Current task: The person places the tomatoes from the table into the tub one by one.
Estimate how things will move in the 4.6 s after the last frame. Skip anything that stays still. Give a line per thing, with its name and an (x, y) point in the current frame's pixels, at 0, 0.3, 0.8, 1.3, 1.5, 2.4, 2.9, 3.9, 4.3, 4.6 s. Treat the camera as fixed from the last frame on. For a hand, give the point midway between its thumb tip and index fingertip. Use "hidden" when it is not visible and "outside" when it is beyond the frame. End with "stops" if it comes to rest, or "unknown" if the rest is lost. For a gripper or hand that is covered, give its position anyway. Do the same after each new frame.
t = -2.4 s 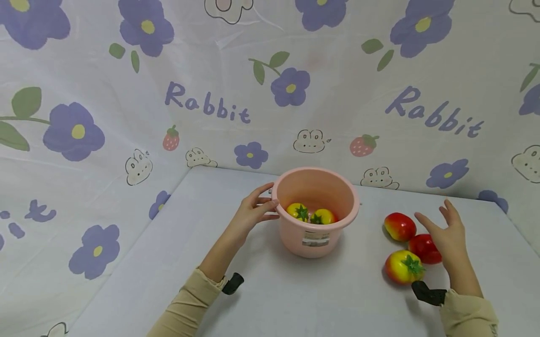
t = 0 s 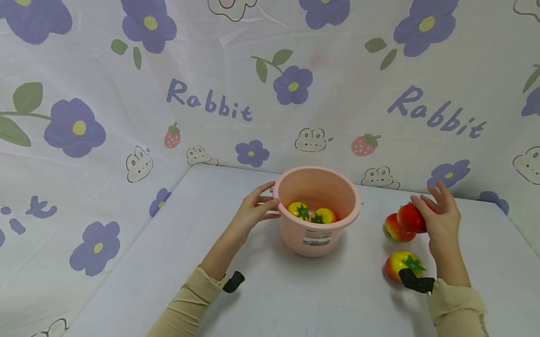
red tomato: (413, 218) (400, 207) (383, 187) (355, 169) (344, 165) (308, 178) (309, 213) stops
right hand: (416, 186) (404, 174) (387, 156) (359, 139) (347, 135) (314, 129) (316, 133) (356, 155) (367, 167) (374, 176)

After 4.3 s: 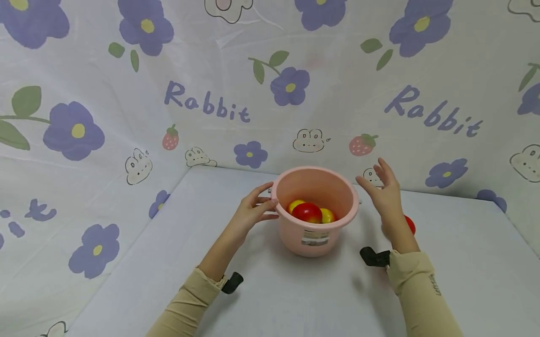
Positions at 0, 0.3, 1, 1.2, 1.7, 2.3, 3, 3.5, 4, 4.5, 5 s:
red and yellow tomato: (408, 226) (408, 226) (408, 226) (408, 226) (396, 227) (396, 226) (394, 217) (394, 208) (390, 189) (377, 171) (351, 158)
right hand: (364, 167) (372, 176) (396, 192) (400, 197) (394, 204) (393, 207) (391, 198) (392, 188) (389, 171) (377, 154) (351, 142)

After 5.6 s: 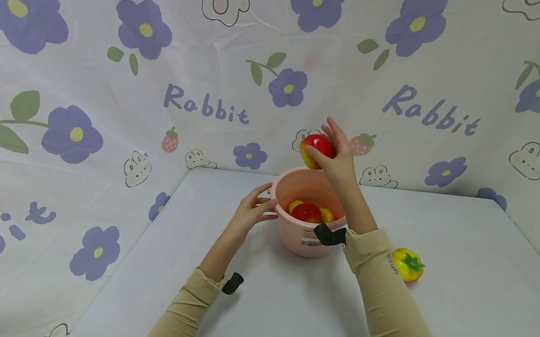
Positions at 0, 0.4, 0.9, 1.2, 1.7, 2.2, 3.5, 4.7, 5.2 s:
red and yellow tomato: (317, 152) (301, 155) (312, 189) stops
yellow and red tomato with green stem: (408, 265) (408, 265) (408, 265) (408, 265) (408, 265) (408, 265) (408, 265) (394, 264) (394, 248)
right hand: (317, 136) (302, 139) (295, 140) (300, 142) (323, 151) (352, 163) unknown

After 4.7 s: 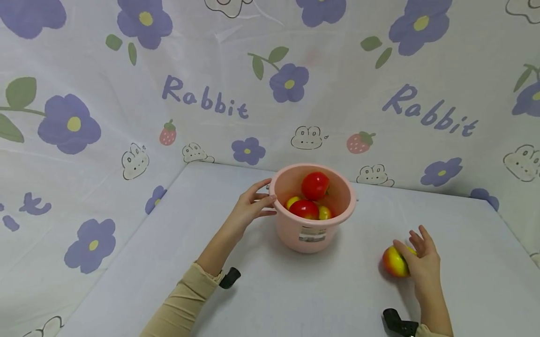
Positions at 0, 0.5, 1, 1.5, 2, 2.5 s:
yellow and red tomato with green stem: (399, 261) (404, 245) (402, 221) (388, 195) (369, 178) (354, 162)
right hand: (402, 226) (407, 210) (406, 187) (392, 161) (374, 144) (355, 129)

